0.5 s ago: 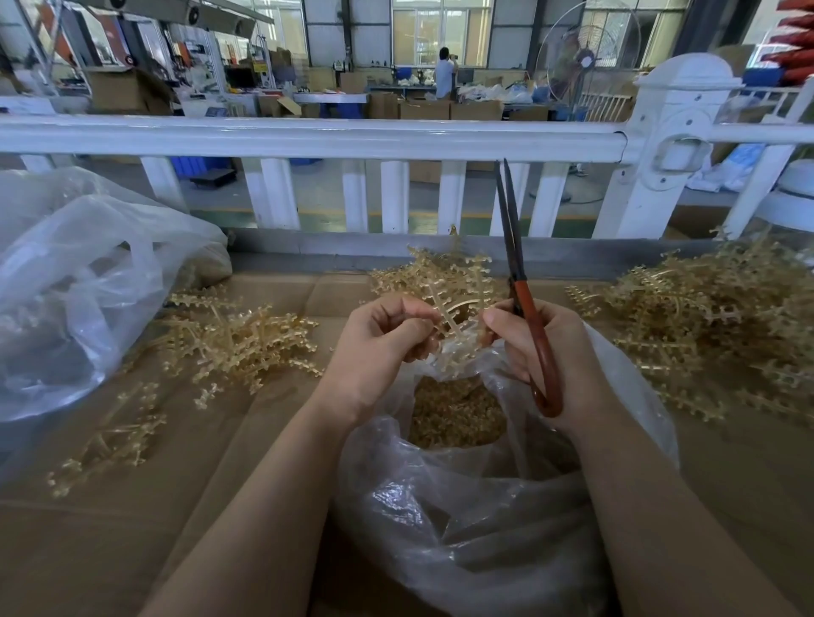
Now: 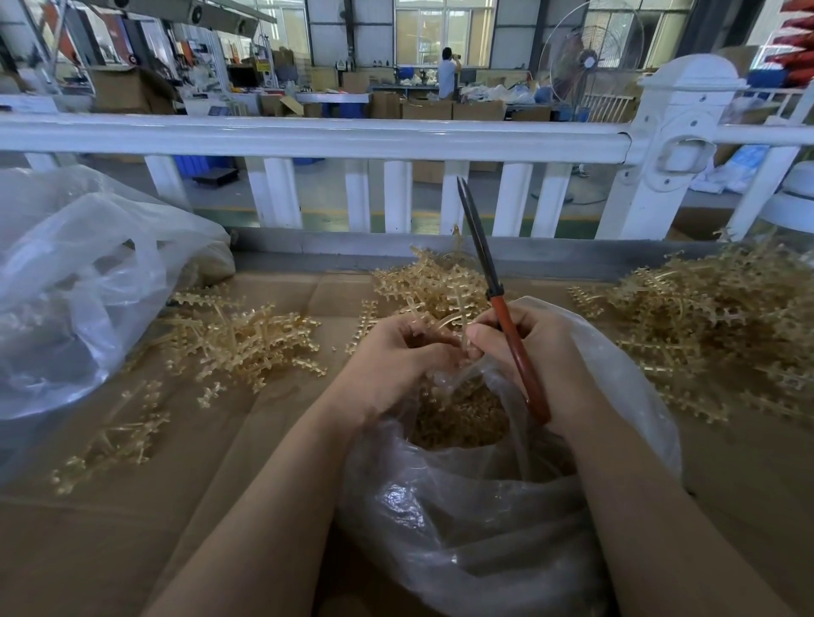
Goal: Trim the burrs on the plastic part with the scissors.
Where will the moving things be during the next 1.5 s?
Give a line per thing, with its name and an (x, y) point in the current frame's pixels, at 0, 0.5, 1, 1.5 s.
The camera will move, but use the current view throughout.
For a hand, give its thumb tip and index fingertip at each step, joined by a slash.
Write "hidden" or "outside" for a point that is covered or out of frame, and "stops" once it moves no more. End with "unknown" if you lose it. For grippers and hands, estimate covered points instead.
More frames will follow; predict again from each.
left hand: (462, 357)/(464, 355) (475, 358)/(473, 350) (457, 344)/(456, 339) (464, 348)/(425, 320)
right hand: (462, 325)/(466, 329) (463, 322)/(467, 327) (465, 322)/(482, 329) (450, 340)/(478, 334)

